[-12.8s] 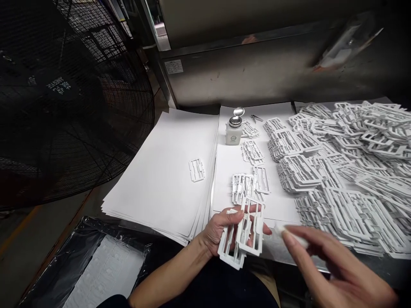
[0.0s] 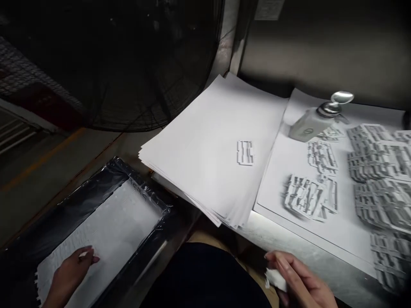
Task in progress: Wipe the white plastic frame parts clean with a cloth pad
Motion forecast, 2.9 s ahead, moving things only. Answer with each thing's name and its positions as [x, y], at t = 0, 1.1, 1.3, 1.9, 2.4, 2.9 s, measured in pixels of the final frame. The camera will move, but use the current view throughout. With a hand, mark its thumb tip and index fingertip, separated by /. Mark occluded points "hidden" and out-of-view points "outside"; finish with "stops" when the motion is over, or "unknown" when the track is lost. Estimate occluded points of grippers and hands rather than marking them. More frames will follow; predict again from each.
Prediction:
white cloth pad: hidden hidden [409, 275] [402, 262] [377, 278] [378, 293]
white plastic frame: hidden [353, 217] [357, 259] [343, 253] [339, 244] [339, 243]
left hand: [95, 244]/[95, 251] [390, 210]/[360, 204] [407, 251]/[365, 244] [386, 245]/[356, 240] [366, 230]/[345, 228] [365, 229]/[344, 227]

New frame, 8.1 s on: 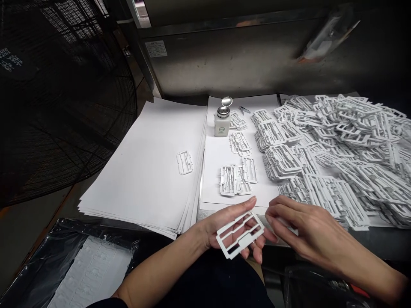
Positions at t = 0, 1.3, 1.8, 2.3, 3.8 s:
white cloth pad: hidden [264, 221] [246, 236] [257, 230] [238, 208]
white plastic frame: [240, 234] [243, 237] [241, 215] [239, 211] [211, 185]
left hand: [247, 199]/[271, 242] [251, 204]/[270, 243] [236, 184]/[262, 198] [233, 180]/[257, 190] [225, 187]/[222, 177]

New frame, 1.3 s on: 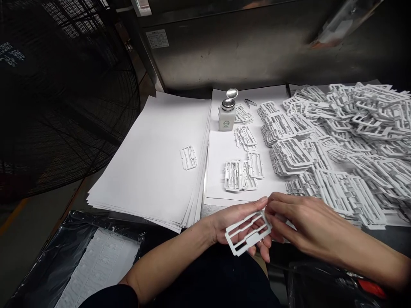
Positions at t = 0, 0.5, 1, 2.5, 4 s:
white cloth pad: [270, 217] [251, 231] [263, 226] [242, 204] [280, 235]
white plastic frame: [248, 233] [245, 210] [243, 206] [215, 180] [231, 205]
white plastic frame: hidden hidden hidden [233, 178] [254, 199]
left hand: [256, 199]/[276, 240] [241, 180]/[268, 194] [238, 175]/[263, 185] [229, 182]/[226, 172] [253, 196]/[248, 195]
right hand: [268, 214]/[276, 226] [262, 243]/[253, 229] [267, 235]/[264, 229] [239, 190]/[242, 201] [278, 234]/[278, 232]

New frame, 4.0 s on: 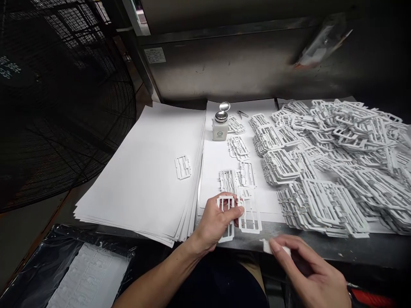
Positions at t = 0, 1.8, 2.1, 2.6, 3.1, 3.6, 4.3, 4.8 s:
white cloth pad: [275, 248] hidden outside outside [380, 278] [309, 254] [312, 261] [318, 259]
white plastic frame: [225, 217] hidden [270, 225] [264, 220] [259, 215] [250, 223] [245, 222] [243, 220]
white plastic frame: [249, 210] hidden [287, 237] [284, 233] [281, 230] [281, 228] [272, 223] [271, 222]

